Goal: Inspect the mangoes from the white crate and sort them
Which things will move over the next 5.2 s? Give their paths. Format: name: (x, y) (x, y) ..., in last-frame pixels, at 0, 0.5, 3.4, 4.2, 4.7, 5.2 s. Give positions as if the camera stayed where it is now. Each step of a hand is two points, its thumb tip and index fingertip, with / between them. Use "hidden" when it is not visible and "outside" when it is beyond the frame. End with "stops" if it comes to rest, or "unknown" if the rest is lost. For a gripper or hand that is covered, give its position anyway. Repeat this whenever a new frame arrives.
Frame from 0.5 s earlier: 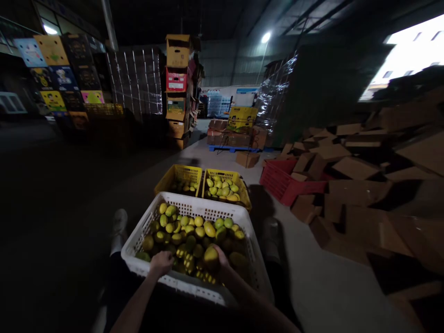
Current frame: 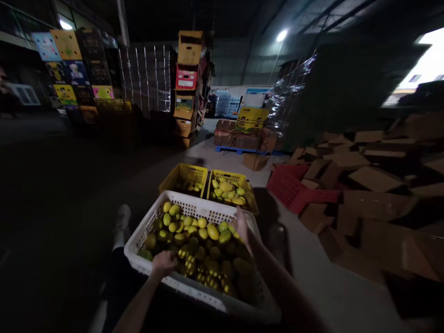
round green mango: hidden hidden hidden (188, 249) (194, 257) (193, 252)
golden yellow mango: hidden hidden (218, 273) (218, 259) (215, 265) (216, 262)
left hand: (174, 257)/(174, 261) (172, 257)/(171, 262) (200, 238)/(193, 232) (185, 245)/(192, 242) (189, 246)/(198, 247) (188, 243)/(195, 245)

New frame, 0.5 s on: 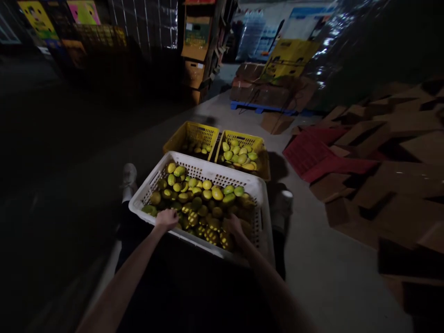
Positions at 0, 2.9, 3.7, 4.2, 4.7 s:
round green mango: hidden hidden (192, 211) (198, 218) (197, 214)
golden yellow mango: hidden (220, 232) (222, 223) stops
left hand: (176, 215)/(176, 218) (205, 200)/(198, 194) (189, 207)/(197, 204) (193, 208)/(203, 210) (193, 206)/(199, 208)
right hand: (219, 213)/(221, 211) (215, 233)/(225, 225) (226, 222)/(223, 217) (229, 221)/(219, 218) (234, 220)/(218, 220)

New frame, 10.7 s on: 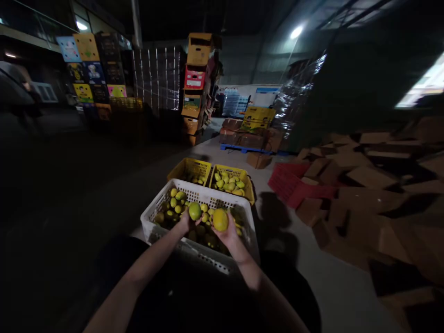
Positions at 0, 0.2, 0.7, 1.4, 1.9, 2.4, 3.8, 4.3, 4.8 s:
round green mango: (195, 211) (198, 200) (206, 203) (208, 205) (211, 197) (212, 196) (205, 207) stops
golden yellow mango: (221, 220) (226, 204) (225, 205) (223, 211) (229, 201) (229, 201) (220, 210) (224, 214) (226, 214)
left hand: (191, 204)/(198, 205) (195, 193)/(204, 199) (203, 195)/(211, 202) (207, 197)/(209, 204) (218, 204)/(208, 192) (218, 203)/(206, 192) (201, 200)/(208, 202) (202, 201)/(211, 203) (206, 198)/(211, 202)
right hand: (225, 206)/(220, 210) (231, 197)/(229, 197) (227, 199)/(226, 199) (223, 202)/(221, 207) (223, 205)/(234, 198) (222, 205)/(234, 197) (225, 202)/(217, 202) (226, 205)/(220, 202) unknown

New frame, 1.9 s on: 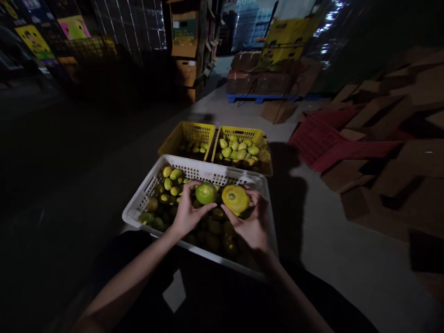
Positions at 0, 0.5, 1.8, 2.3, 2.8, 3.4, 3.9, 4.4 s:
round green mango: (205, 193) (206, 194) (200, 201) (198, 203) (200, 210) (205, 217) (201, 209) (200, 201)
golden yellow mango: (235, 199) (235, 198) (222, 206) (228, 213) (230, 216) (232, 221) (226, 213) (219, 207)
left hand: (216, 205)/(200, 185) (215, 207)/(197, 186) (194, 191)/(205, 193) (195, 194)/(208, 196) (199, 192)/(207, 198) (199, 195)/(212, 195) (198, 187)/(205, 188) (192, 192)/(197, 191)
right hand: (226, 205)/(244, 193) (223, 206)/(244, 191) (230, 194)/(217, 192) (230, 199)/(222, 194) unknown

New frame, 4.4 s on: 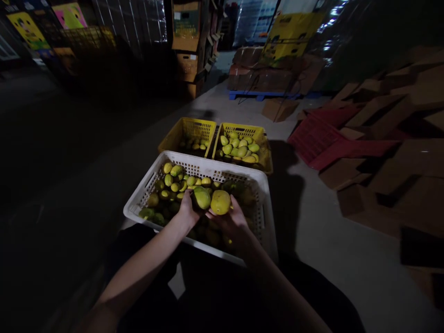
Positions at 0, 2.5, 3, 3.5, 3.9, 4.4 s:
round green mango: (202, 197) (199, 141) hidden hidden hidden hidden
golden yellow mango: (221, 203) (253, 202) (246, 194) (237, 184) hidden hidden
left hand: (194, 188)/(200, 187) (191, 141)/(198, 148) unknown
right hand: (228, 194)/(219, 194) (260, 187)/(251, 189) unknown

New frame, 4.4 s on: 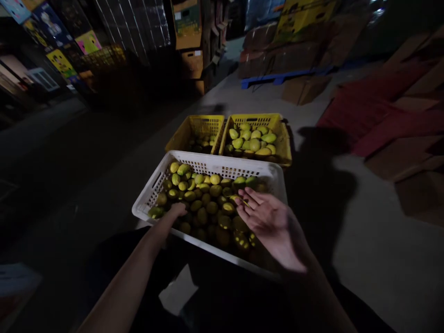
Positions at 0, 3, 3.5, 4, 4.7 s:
pale yellow-green mango: hidden (281, 202) (282, 204) (282, 196) (229, 213)
oval yellow mango: hidden hidden hidden (209, 186) (196, 190)
right hand: (253, 193)/(250, 186) (287, 183)/(279, 183) (292, 184)/(281, 188) (288, 177)/(278, 180) (232, 194)/(231, 198)

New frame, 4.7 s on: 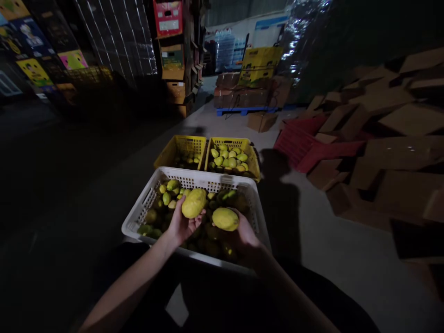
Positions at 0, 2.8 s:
pale yellow-green mango: (225, 219) (217, 205)
left hand: (186, 196)/(201, 202) (186, 187)/(195, 190)
right hand: (226, 203)/(225, 207) (219, 192)/(214, 196)

